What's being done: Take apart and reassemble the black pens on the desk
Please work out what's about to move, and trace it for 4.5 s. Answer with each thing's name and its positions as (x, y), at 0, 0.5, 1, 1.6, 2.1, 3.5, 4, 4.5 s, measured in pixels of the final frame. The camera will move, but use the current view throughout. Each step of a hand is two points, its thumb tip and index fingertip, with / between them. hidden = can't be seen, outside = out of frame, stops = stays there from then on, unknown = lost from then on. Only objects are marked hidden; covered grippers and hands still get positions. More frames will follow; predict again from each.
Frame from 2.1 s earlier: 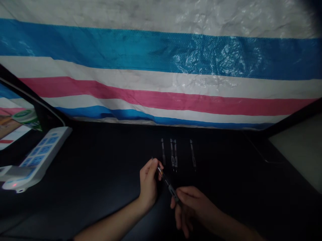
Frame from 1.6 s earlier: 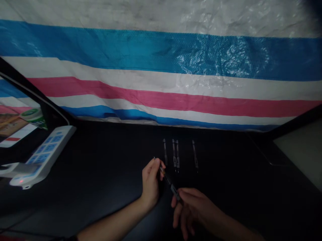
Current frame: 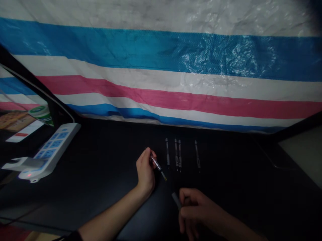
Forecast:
black pen: (161, 171) (164, 173) (171, 180) (171, 179) (171, 177) (169, 168) (167, 166) (167, 164)
left hand: (150, 147)/(155, 157) (154, 150)/(159, 160) (161, 159)/(167, 167) (160, 159)/(167, 167) (161, 158)/(167, 167) (172, 155)/(168, 141) (167, 152)/(162, 142) (166, 150)/(162, 141)
right hand: (181, 214)/(182, 205) (179, 210)/(181, 203) (180, 189)/(179, 201) (177, 193)/(180, 197) (178, 195)/(180, 202) (182, 181)/(177, 189) stops

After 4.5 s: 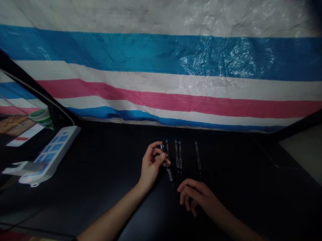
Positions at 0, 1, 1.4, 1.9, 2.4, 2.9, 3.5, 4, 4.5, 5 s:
black pen: (168, 167) (166, 167) (165, 165) (161, 156) (167, 156) (172, 156) stops
black pen: (198, 157) (198, 157) (198, 157) (198, 157) (198, 157) (198, 157) (198, 157) (199, 157) (199, 160) (184, 181)
left hand: (166, 153)/(162, 144) (166, 152)/(161, 143) (165, 151)/(161, 142) (161, 146)/(156, 134) (164, 155)/(167, 146) (168, 157)/(172, 151) (168, 158)/(173, 155) (171, 161)/(175, 157) (191, 185)/(194, 193) (170, 181)/(173, 199)
right hand: (183, 185)/(178, 192) (182, 187)/(178, 193) (181, 187)/(178, 193) (181, 186)/(178, 192) (182, 186)/(178, 191) (183, 187)/(179, 190) (201, 166)/(207, 174) (199, 166)/(205, 174) (213, 165)/(211, 177) (204, 174)/(203, 189)

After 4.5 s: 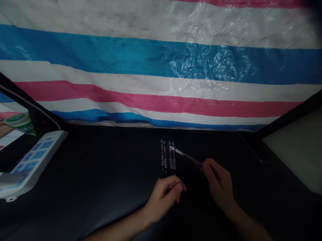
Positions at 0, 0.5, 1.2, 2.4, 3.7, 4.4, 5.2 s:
black pen: (190, 159) (176, 180) (173, 185) (173, 185) (175, 185) (173, 183) (172, 183)
left hand: (183, 184)/(187, 192) (163, 182)/(167, 200) (155, 183)/(156, 200) (156, 183)/(156, 201) (156, 181)/(158, 200) (155, 179)/(159, 199) (155, 177)/(159, 197)
right hand: (203, 163)/(203, 175) (195, 173)/(195, 187) (197, 186)/(193, 201) (198, 183)/(193, 191) (205, 186)/(205, 185) (195, 190)/(190, 184) (191, 189)/(187, 182)

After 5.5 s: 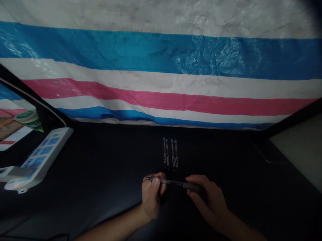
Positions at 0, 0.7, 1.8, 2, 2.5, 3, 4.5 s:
black pen: (174, 183) (173, 180) (163, 166) (163, 165) (163, 164) (162, 163) (162, 156)
left hand: (157, 175)/(161, 196) (168, 174)/(171, 166) (163, 153)/(159, 141) (164, 153)/(159, 140) (163, 153)/(159, 141) (163, 152)/(159, 140) (160, 150)/(157, 138)
right hand: (192, 191)/(186, 187) (183, 186)/(186, 199) (182, 185)/(176, 191) (182, 184)/(176, 190) (182, 186)/(176, 191) (181, 186)/(176, 190) (182, 182)/(177, 186)

